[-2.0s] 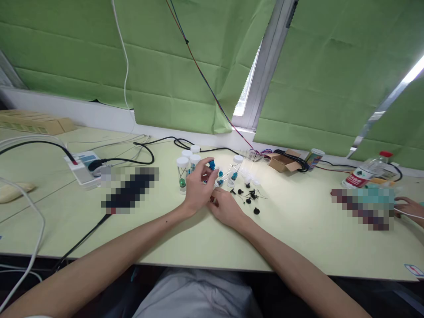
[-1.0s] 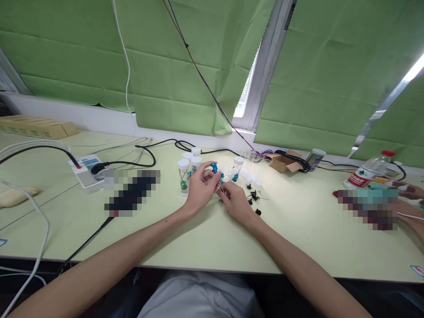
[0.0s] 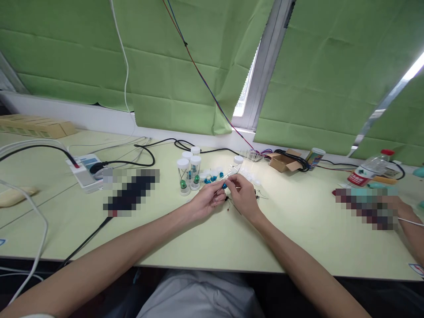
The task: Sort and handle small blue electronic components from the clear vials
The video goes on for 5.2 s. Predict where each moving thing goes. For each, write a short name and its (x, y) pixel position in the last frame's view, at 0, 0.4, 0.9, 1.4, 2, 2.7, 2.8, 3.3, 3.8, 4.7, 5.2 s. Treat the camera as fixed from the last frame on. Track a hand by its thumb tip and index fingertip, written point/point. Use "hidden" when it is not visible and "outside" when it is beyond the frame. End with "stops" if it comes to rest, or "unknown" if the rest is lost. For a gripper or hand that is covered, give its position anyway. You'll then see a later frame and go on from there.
right hand: (228, 181)/(226, 183) (225, 183)/(223, 186) (223, 185)/(221, 187) (223, 185)/(220, 188) (224, 184)/(222, 185) (228, 181)/(222, 183) (228, 180)/(223, 184) (224, 185)/(220, 190) (225, 183)/(220, 187) (226, 181)/(224, 189) (225, 180)/(226, 191)

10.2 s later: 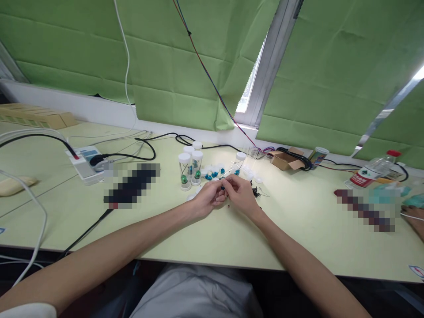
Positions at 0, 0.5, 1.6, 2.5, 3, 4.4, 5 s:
right hand: (223, 181)/(224, 187) (224, 181)/(222, 187) (228, 176)/(226, 182) (227, 176)/(226, 184) (227, 178)/(227, 186) (227, 178)/(225, 179) (228, 177)/(223, 177)

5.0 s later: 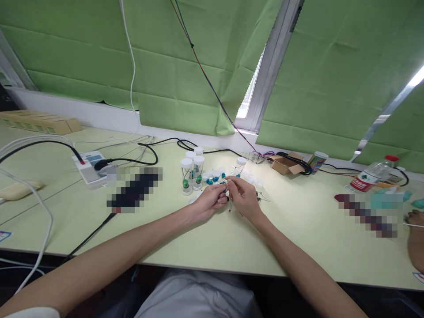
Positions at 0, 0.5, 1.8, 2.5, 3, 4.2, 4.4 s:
right hand: (230, 182)/(225, 181) (230, 180)/(229, 189) (231, 180)/(226, 184) (231, 179)/(230, 189) (231, 178)/(231, 189) (230, 179)/(229, 189) (228, 183)/(229, 194)

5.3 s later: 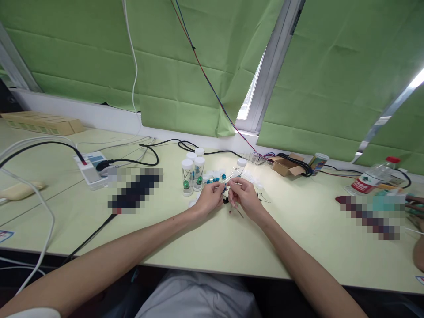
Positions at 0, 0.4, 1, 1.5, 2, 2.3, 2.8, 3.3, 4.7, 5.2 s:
left hand: (228, 182)/(226, 192) (229, 182)/(227, 193) (230, 182)/(226, 194) (229, 183)/(227, 194) (230, 185)/(229, 195) (230, 184)/(228, 196) (228, 182)/(226, 191) (230, 182)/(226, 189) (236, 190)/(230, 186) (234, 190)/(230, 187)
right hand: (229, 182)/(228, 186) (228, 183)/(229, 187) (229, 182)/(228, 189) (228, 183)/(230, 194) (228, 184)/(229, 195) (228, 184)/(228, 193) (230, 182)/(228, 189) (233, 180)/(233, 184) (276, 206)/(276, 211) (275, 204)/(273, 207)

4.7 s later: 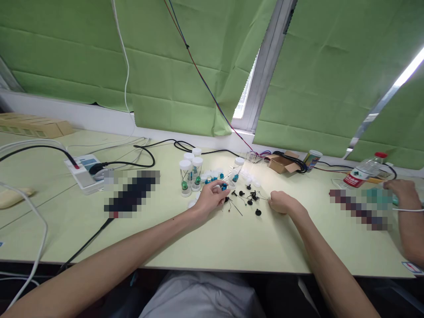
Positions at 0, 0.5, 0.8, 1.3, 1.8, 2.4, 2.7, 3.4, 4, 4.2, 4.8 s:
thin metal pin: (263, 198) (263, 198) (263, 198) (262, 198) (261, 197) (227, 183) (225, 183) (228, 179) (228, 181) stops
left hand: (234, 190)/(228, 186) (232, 189)/(227, 186) (232, 188)/(227, 187) (231, 188)/(228, 187) (231, 186)/(228, 187) (227, 184)/(226, 189) (225, 183)/(224, 189) (225, 182)/(223, 186) (227, 183)/(224, 187) stops
right hand: (273, 203)/(273, 208) (272, 201)/(270, 204) (274, 198)/(273, 202) (265, 198)/(268, 205) (267, 197)/(265, 202) (228, 185)/(233, 192) (225, 185)/(230, 193) (228, 181)/(227, 180) (230, 178)/(228, 185) (229, 180)/(228, 187) (228, 180)/(228, 188)

